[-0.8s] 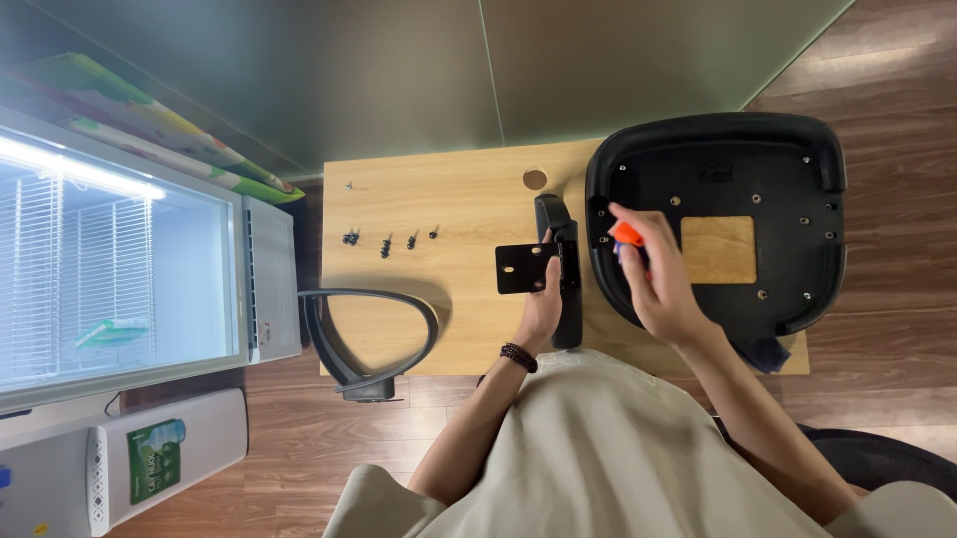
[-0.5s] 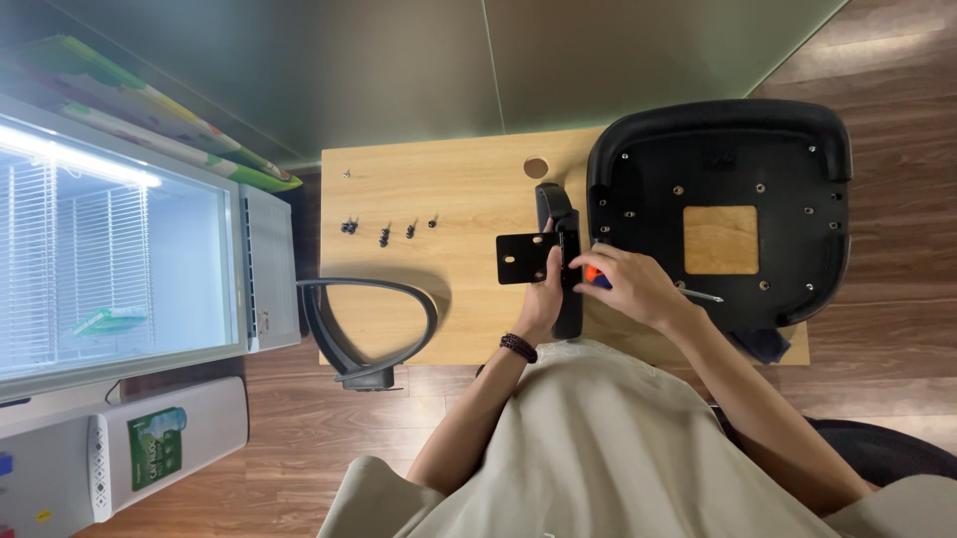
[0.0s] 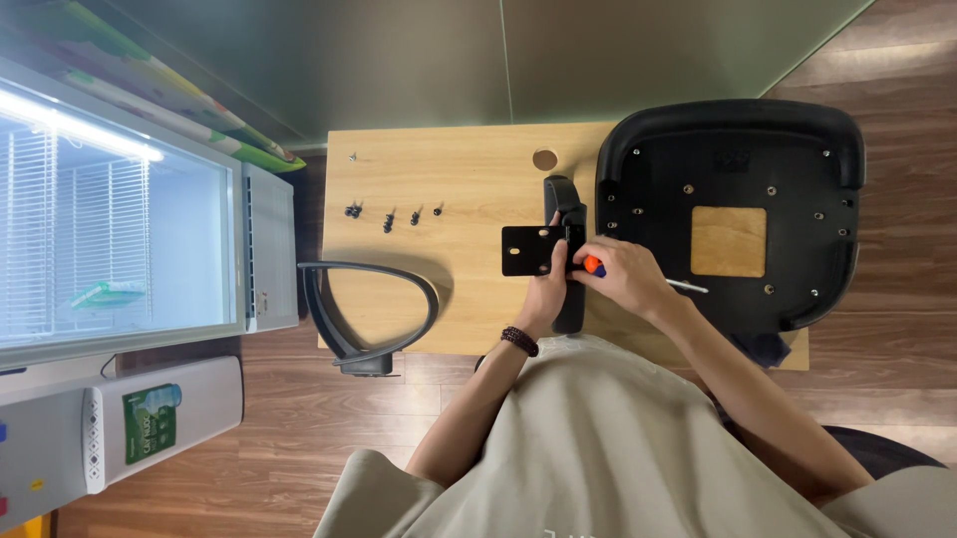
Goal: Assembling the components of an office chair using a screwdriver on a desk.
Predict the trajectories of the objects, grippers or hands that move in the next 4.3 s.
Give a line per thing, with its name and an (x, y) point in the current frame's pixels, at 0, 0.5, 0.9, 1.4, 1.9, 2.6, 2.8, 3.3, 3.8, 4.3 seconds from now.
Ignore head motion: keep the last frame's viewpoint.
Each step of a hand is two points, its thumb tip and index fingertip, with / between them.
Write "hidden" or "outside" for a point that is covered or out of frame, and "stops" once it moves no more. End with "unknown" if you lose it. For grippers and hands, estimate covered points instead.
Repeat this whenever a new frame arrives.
orange-handled screwdriver: (643, 276) (603, 212) (500, 176) (464, 192) (475, 184) (544, 214) (544, 215) (546, 217) (547, 222) (550, 227)
black metal mounting bracket: (532, 250) (519, 247) (502, 251) (496, 265) (494, 266) (467, 259) (403, 284) (382, 294) (393, 292) (383, 287)
black loop armrest: (568, 254) (558, 249) (545, 257) (542, 252) (549, 258) (538, 268) (539, 272) (546, 272) (543, 278) (544, 282)
small black screw: hidden (543, 215) (504, 221) (464, 227) (431, 232) stops
left hand: (562, 243)/(556, 212) (548, 239)/(546, 214) (523, 244)/(538, 243) (520, 256)/(538, 257) (516, 260)/(532, 266) (490, 256)/(500, 238) (424, 289)/(429, 283) (394, 286)/(389, 287) (400, 285)/(396, 286) (394, 285)/(390, 307)
right hand: (574, 277)/(584, 262) (561, 216)/(556, 202) (449, 209)/(449, 195) (443, 226)/(447, 227) (437, 234)/(435, 219) (545, 237)/(508, 228) (543, 240)/(509, 229) (545, 244)/(511, 231) (545, 247)/(509, 236) (547, 252)/(512, 242)

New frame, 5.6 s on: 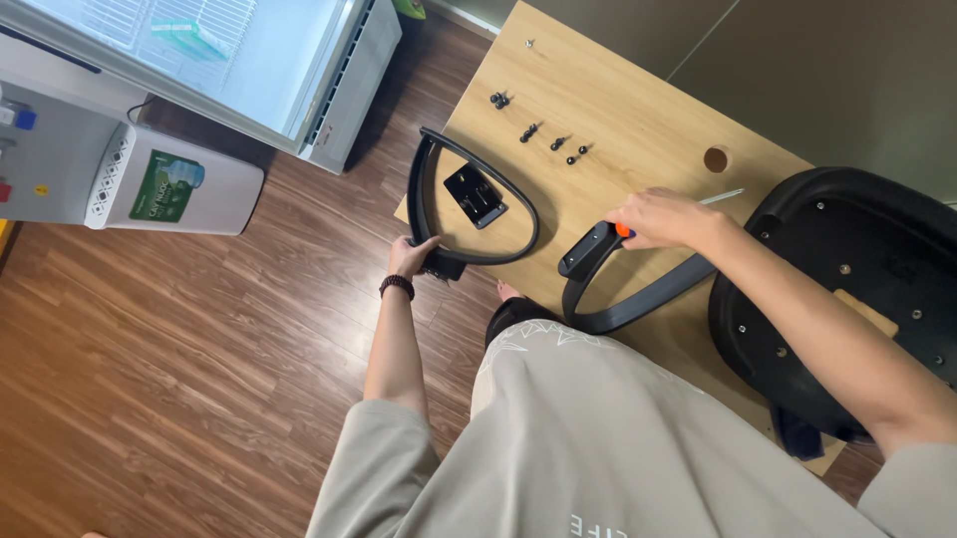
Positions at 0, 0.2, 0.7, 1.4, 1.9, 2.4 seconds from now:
orange-handled screwdriver: (673, 214) (657, 212) (511, 180) (446, 202) (432, 192) (438, 185)
black loop armrest: (631, 273) (624, 273) (537, 248) (493, 239) (480, 234) (477, 227)
black loop armrest: (471, 203) (473, 204) (382, 304) (464, 328) (458, 313) (451, 304)
left hand: (440, 237)/(427, 245) (442, 245)/(433, 245) (369, 347)/(367, 339) (445, 369)/(441, 351) (440, 356)/(436, 338) (436, 349)/(433, 333)
right hand: (628, 246)/(620, 230) (614, 248)/(606, 235) (498, 231)/(483, 221) (453, 251)/(428, 251) (437, 241)/(425, 240) (431, 237)/(399, 236)

